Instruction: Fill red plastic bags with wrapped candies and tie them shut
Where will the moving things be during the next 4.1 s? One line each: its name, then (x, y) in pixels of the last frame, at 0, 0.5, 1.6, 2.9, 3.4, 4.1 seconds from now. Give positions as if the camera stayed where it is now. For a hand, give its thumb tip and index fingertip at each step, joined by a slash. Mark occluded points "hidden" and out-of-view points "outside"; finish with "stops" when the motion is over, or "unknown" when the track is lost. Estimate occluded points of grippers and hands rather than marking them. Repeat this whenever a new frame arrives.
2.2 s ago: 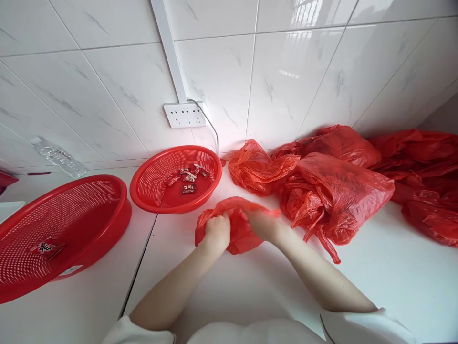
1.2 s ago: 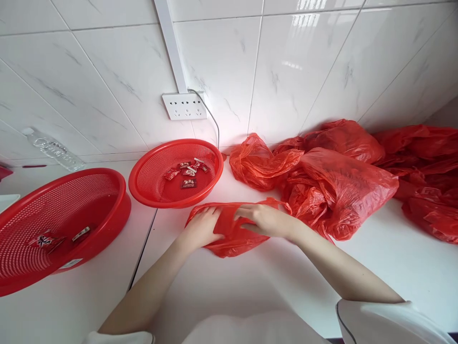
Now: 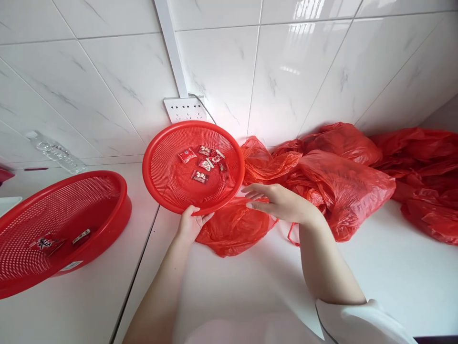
red plastic colander basket: (193, 167) (206, 165) (213, 160) (206, 158) (204, 161) (191, 158)
red candy packet with round white logo: hidden (231, 176) (237, 184) (236, 222) stops
small brown and white candy: (206, 165) (225, 198) (224, 201) (222, 200) (222, 201) (224, 221)
dark red wrapped candy: (200, 176) (215, 202) (213, 201) (210, 201) (206, 203) (201, 201)
red and white candy packet: (187, 155) (210, 188) (213, 186) (209, 185) (210, 191) (205, 190)
left hand: (200, 208)/(201, 205) (208, 216)/(215, 212) (211, 216)/(218, 209) (209, 214)/(213, 205) (206, 214)/(211, 206) (202, 211)/(209, 203)
right hand: (250, 206)/(242, 196) (249, 192)/(246, 191) (243, 185)/(239, 181) (229, 203)/(226, 192) (230, 201)/(224, 201) (229, 203)/(227, 204)

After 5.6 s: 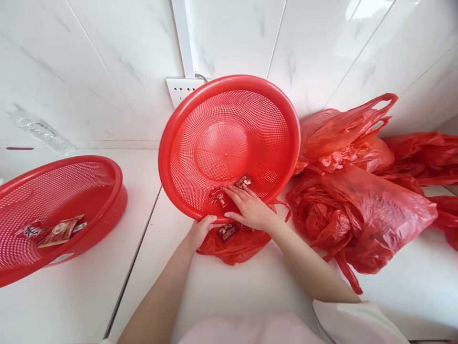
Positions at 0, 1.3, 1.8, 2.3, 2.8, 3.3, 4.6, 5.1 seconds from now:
red plastic colander basket: (229, 150) (226, 149) (213, 147) (193, 142) (205, 139) (210, 147) (251, 112) (280, 89)
red plastic colander basket: (56, 216) (56, 216) (56, 216) (56, 216) (56, 216) (56, 216) (20, 227) (160, 174)
red and white candy packet: (220, 197) (223, 196) (229, 199) (239, 199) (224, 222) stops
dark red wrapped candy: (243, 183) (243, 183) (233, 183) (222, 176) (229, 178) (235, 202) (241, 213) (241, 213)
large red and gold candy packet: (61, 231) (61, 231) (61, 231) (61, 231) (61, 231) (61, 231) (51, 238) (161, 177)
left hand: (217, 216)/(224, 205) (216, 214)/(225, 206) (210, 210)/(219, 202) (202, 206)/(209, 197) (209, 210)/(216, 203) (207, 208)/(215, 201) (122, 217)/(99, 212) (167, 204)/(154, 197)
right hand: (226, 214)/(224, 190) (232, 205)/(226, 191) (234, 199)/(229, 192) (243, 191)/(240, 189) (240, 195)/(235, 189) (237, 206)/(229, 200) (289, 180)/(305, 167) (315, 180)/(333, 167)

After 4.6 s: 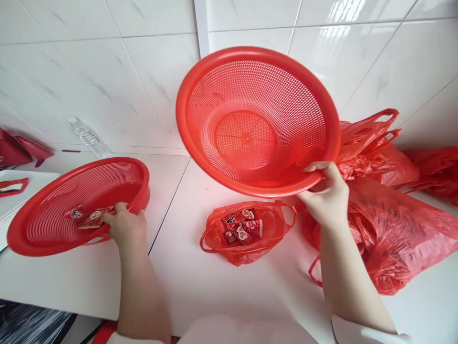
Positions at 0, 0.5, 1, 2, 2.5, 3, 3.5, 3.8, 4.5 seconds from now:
red plastic bag: (243, 233) (243, 233) (243, 233) (243, 233) (245, 235) (245, 224) (244, 236) (233, 225) (240, 234)
red plastic colander basket: (256, 124) (277, 107) (58, 284) (69, 216) stops
red plastic colander basket: (80, 205) (179, 174) (186, 173) (204, 171) stops
large red and gold candy packet: (95, 219) (179, 177) (185, 177) (195, 176) stops
left hand: (145, 209)/(128, 203) (182, 202)/(172, 194) unknown
right hand: (293, 184)/(307, 172) (314, 184)/(331, 173) (147, 288)/(153, 251) (158, 266)/(149, 260) (291, 209)/(288, 194) (306, 165)/(303, 149) (266, 185)/(261, 179) (262, 218)/(260, 217) (253, 191)/(249, 185)

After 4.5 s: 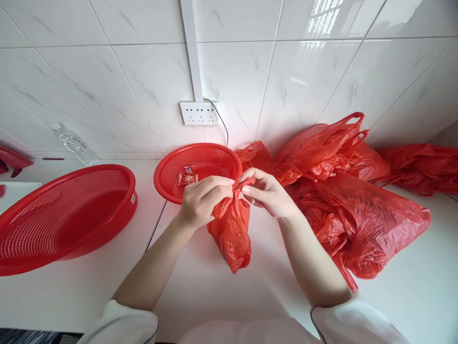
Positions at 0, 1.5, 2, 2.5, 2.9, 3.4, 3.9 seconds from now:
red plastic bag: (232, 227) (244, 235) (348, 231) outside (457, 227) stops
red plastic bag: (266, 164) (266, 164) (266, 164) (266, 164) (266, 164) (267, 166) (234, 187)
left hand: (227, 192)/(231, 199) (221, 206)/(220, 208) (221, 198)/(219, 202) (219, 199)/(216, 205) (216, 200)/(219, 199) (216, 198)/(219, 199) (224, 193)/(226, 179)
right hand: (243, 190)/(240, 184) (248, 238)/(242, 229) unknown

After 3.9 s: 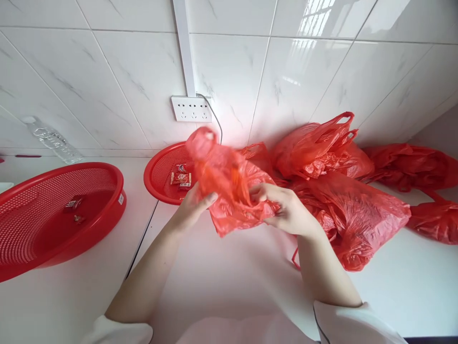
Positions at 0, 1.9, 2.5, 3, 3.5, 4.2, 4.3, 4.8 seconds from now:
red plastic colander basket: (180, 173) (180, 173) (180, 173) (180, 173) (180, 173) (193, 162) (194, 157) (223, 159)
red plastic bag: (230, 186) (236, 224) (237, 234) (230, 240) (227, 231) (224, 234) stops
small gold wrapped candy: hidden (216, 188) (216, 188) (216, 188) (216, 188) (217, 183) (220, 184) (226, 189)
large red and gold candy packet: (181, 179) (181, 179) (181, 179) (181, 179) (181, 179) (182, 170) (190, 178) (217, 199)
small red and orange candy: hidden hidden hidden hidden hidden (184, 189) (188, 195) (209, 208)
left hand: (219, 192)/(221, 178) (221, 238)/(224, 237) (217, 239)/(211, 239) (216, 248)/(228, 237) (210, 228)/(215, 210) (204, 209)/(206, 209) (204, 210)/(207, 208) (213, 218)/(215, 208)
right hand: (259, 213)/(261, 208) (310, 244)/(296, 224) unknown

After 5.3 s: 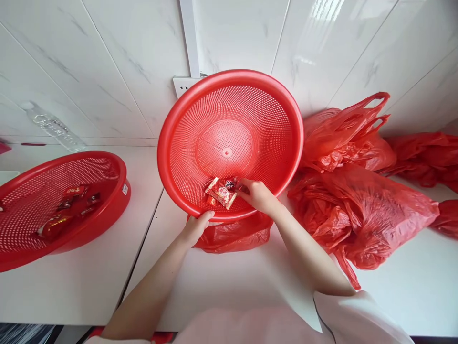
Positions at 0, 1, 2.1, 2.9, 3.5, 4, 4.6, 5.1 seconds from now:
red plastic colander basket: (230, 146) (228, 147) (220, 147) (212, 144) (169, 131) (175, 132) (195, 135) (177, 135)
small gold wrapped candy: (238, 187) hidden (225, 221) (225, 221) (225, 221) hidden hidden hidden
large red and gold candy packet: (221, 193) (222, 194) (242, 177) (236, 211) (226, 206) (228, 225) stops
small red and orange candy: (212, 201) (213, 202) (212, 202) (207, 199) (193, 191) (196, 193) (223, 196) (230, 193)
left hand: (214, 209)/(216, 195) (215, 210)/(215, 195) (211, 206)/(213, 194) (207, 203)/(211, 194) (193, 196)/(193, 185) (197, 198)/(192, 183) (204, 202)/(206, 190) (194, 197)/(191, 182)
right hand: (237, 191)/(236, 189) (228, 200)/(225, 184) (240, 181)/(233, 180) (231, 214)/(229, 204) (233, 206)/(224, 200) (234, 200)/(230, 204) (224, 201)/(219, 202) (230, 196)/(227, 194)

